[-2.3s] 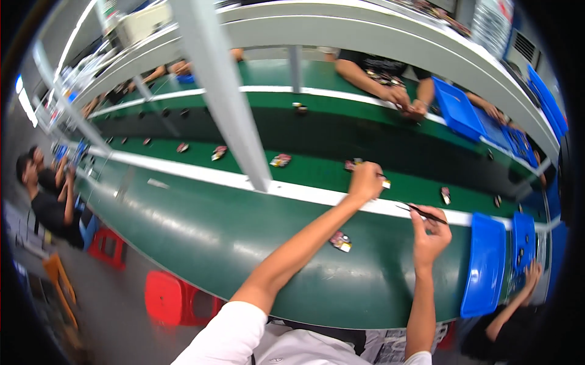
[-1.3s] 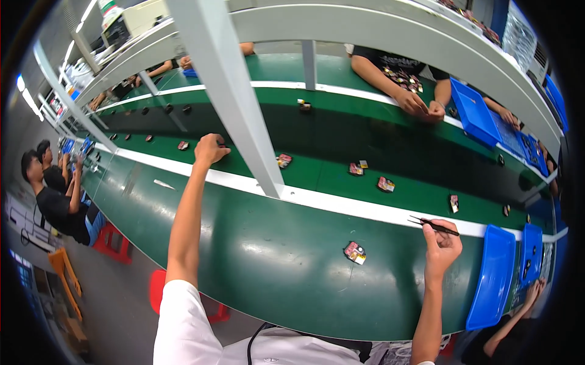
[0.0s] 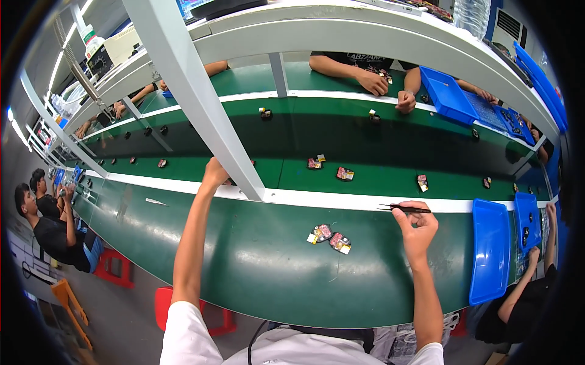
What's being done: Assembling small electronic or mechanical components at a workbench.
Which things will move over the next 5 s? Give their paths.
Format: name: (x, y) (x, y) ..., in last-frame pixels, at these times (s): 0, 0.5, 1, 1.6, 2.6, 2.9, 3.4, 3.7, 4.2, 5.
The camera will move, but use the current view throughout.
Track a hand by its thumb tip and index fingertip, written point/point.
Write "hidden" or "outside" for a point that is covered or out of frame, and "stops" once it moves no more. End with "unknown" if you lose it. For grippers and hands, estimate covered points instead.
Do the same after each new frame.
black tweezers: (406, 209) (408, 209) (405, 208) (407, 207) (417, 210) (415, 209) (415, 208) (418, 209) (421, 216) (424, 217)
small pink circuit module with battery: (229, 180) (219, 179) (305, 240) stops
small pink circuit module with battery: (316, 162) (316, 162) (316, 162) (299, 159) (418, 201) (420, 202) (425, 204) (426, 204) (432, 203) (439, 202)
left hand: (237, 163)/(235, 164) (223, 174)/(218, 174) (312, 244)/(302, 235) (294, 156)/(283, 156) (386, 196)/(383, 196) (390, 198)/(386, 197) (391, 199)/(388, 198) (392, 198)/(389, 201) (397, 196)/(393, 199) (400, 195)/(397, 199)
right hand: (396, 210)/(401, 204) (398, 211)/(404, 206) (394, 210)/(400, 205) (396, 209)/(401, 204) (405, 211)/(411, 206) (406, 209)/(409, 205) (407, 210)/(406, 208) (408, 210)/(409, 207) (409, 215)/(413, 213) (412, 216)/(417, 214)

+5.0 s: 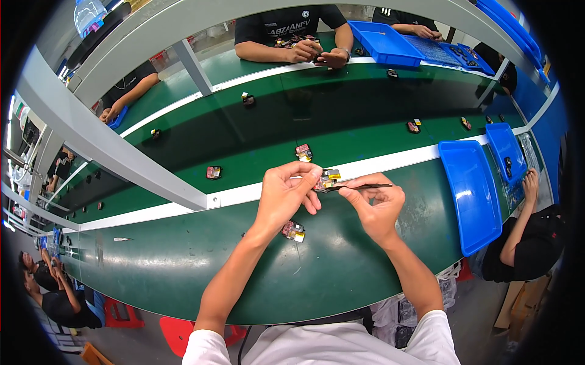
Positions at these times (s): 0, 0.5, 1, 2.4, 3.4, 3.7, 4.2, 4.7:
black tweezers: (360, 187) (362, 185) (358, 197) (389, 169) (381, 177) (375, 179) (378, 178) (379, 174)
small pink circuit module with battery: (326, 180) (333, 177) (337, 183) (250, 142) stops
small pink circuit module with battery: (303, 152) (303, 152) (303, 152) (284, 158) (326, 173) (363, 177) (372, 174) (377, 175)
left hand: (319, 170)/(322, 173) (321, 170)/(324, 173) (323, 174)/(325, 177) (278, 151)/(277, 149) (302, 164)/(301, 164) (329, 172)/(328, 164) (335, 172)/(333, 167) (339, 175)/(338, 167)
right hand: (344, 189)/(349, 185) (347, 188)/(353, 181) (342, 197)/(348, 194) (380, 171)/(384, 166) (367, 183)/(373, 176) (360, 184)/(367, 177) (361, 184)/(369, 176) (365, 180)/(369, 173)

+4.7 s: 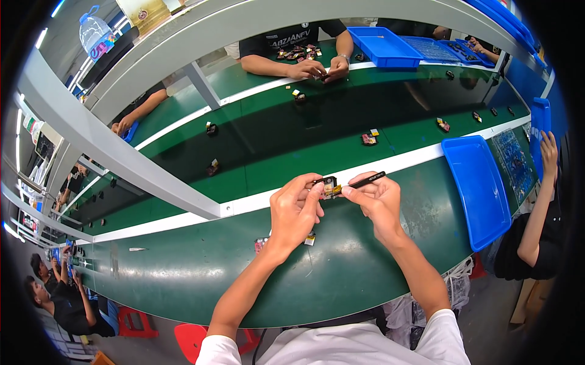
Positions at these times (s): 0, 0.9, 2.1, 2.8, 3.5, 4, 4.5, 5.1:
black tweezers: (361, 182) (359, 187) (365, 189) (366, 195) (362, 199) (363, 211) (361, 210) (366, 195)
small pink circuit module with battery: (329, 188) (325, 189) (333, 195) (335, 195) (337, 193) (347, 189) (350, 190) (276, 143)
left hand: (321, 186)/(321, 178) (316, 185)/(317, 180) (321, 186)/(326, 185) (322, 185)/(326, 184) (324, 187)/(326, 184) (332, 190)/(332, 183) (331, 192)/(329, 189) (258, 142)/(251, 142)
right hand: (346, 189)/(352, 182) (343, 195)/(351, 185) (348, 197)/(354, 189) (348, 199)/(353, 194) (347, 203)/(353, 201) (348, 206)/(352, 208) (347, 206)/(348, 210) (357, 196)/(361, 191)

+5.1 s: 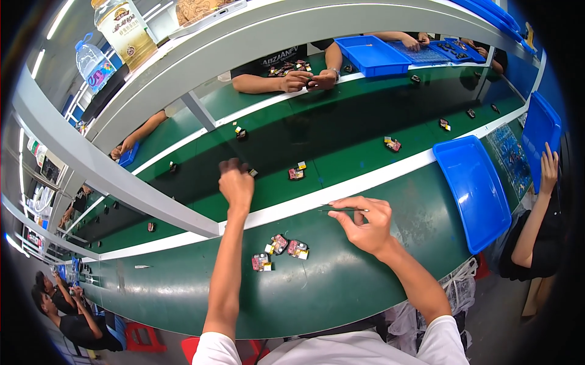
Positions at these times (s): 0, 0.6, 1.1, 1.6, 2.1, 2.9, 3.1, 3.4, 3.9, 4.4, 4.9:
small pink circuit module with battery: (248, 171) (188, 201) stops
small pink circuit module with battery: (296, 172) (280, 179) (269, 212) (291, 214) (297, 215) (305, 216) (304, 219) (303, 219) (302, 219) (301, 218) (307, 217)
left hand: (245, 163)/(238, 163) (284, 174)/(278, 177) (288, 194)/(289, 195) (307, 201)/(307, 201) (312, 202)/(311, 202) (316, 202)/(316, 202) stops
right hand: (337, 211)/(340, 206) (333, 216)/(335, 210) (336, 209)/(340, 199) (334, 211)/(342, 204) (332, 212)/(339, 204) (337, 210)/(340, 201) (337, 209)/(343, 201) (335, 214)/(341, 209) (335, 215)/(341, 213) (333, 220)/(341, 217) (331, 221)/(337, 219)

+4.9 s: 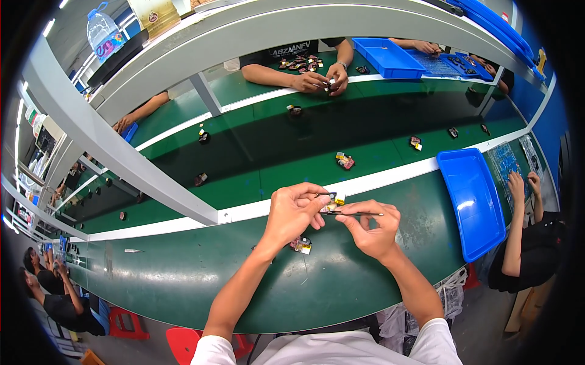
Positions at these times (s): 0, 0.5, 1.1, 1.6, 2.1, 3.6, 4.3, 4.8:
black tweezers: (353, 214) (352, 220) (359, 218) (355, 210) (368, 198) (369, 194) stops
small pink circuit module with battery: (331, 203) (340, 204) (350, 200) (343, 198) (256, 153) (223, 168) stops
small pink circuit module with battery: (345, 161) (345, 161) (345, 161) (345, 161) (345, 161) (346, 195) (346, 196) (350, 198)
left hand: (326, 197)/(326, 195) (328, 196)/(328, 196) (333, 201)/(329, 195) (325, 194)/(322, 190) (260, 154)/(253, 156) (326, 189)/(327, 187) (331, 192)/(330, 189) (337, 194)/(336, 191)
right hand: (341, 215)/(348, 213) (343, 215)/(344, 218) (344, 215)/(348, 216) (345, 212)/(349, 211) (358, 200)/(362, 194) (356, 199)/(362, 194) unknown

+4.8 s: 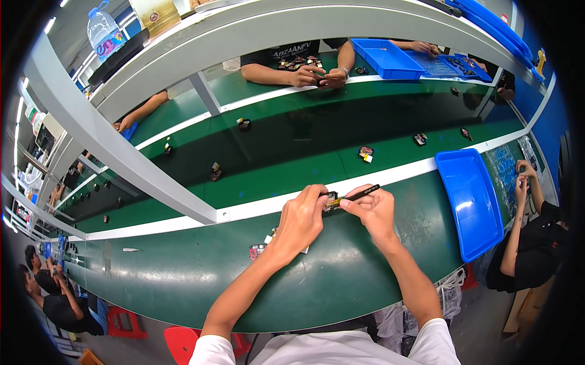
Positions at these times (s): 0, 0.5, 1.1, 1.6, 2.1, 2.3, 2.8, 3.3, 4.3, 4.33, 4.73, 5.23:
black tweezers: (356, 195) (355, 196) (360, 195) (360, 199) (359, 201) (359, 199) (356, 204) (353, 215) (360, 199) stops
small pink circuit module with battery: (330, 202) (331, 203) (331, 199) (333, 197) (331, 197) (332, 198) (332, 202) (333, 201) (257, 155) (243, 165) stops
small pink circuit module with battery: (366, 154) (366, 154) (366, 154) (366, 154) (366, 154) (366, 154) (366, 154) (366, 154) (366, 154) (366, 154) (337, 160) (320, 181)
left hand: (324, 196)/(323, 193) (325, 199)/(326, 195) (322, 191)/(327, 195) (323, 190)/(329, 191) (322, 190)/(327, 190) (321, 191)/(325, 193) (323, 193)/(327, 195) (330, 198)/(329, 194) (270, 149)/(268, 146) (281, 150)/(281, 146) (309, 163)/(311, 156) (293, 177)/(290, 178)
right hand: (343, 201)/(349, 195) (344, 204)/(348, 198) (347, 201)/(352, 194) (345, 203)/(351, 198) (344, 205)/(349, 201) (345, 204)/(350, 200) (342, 210)/(347, 206) (343, 213)/(345, 214) (352, 200)/(356, 193) stops

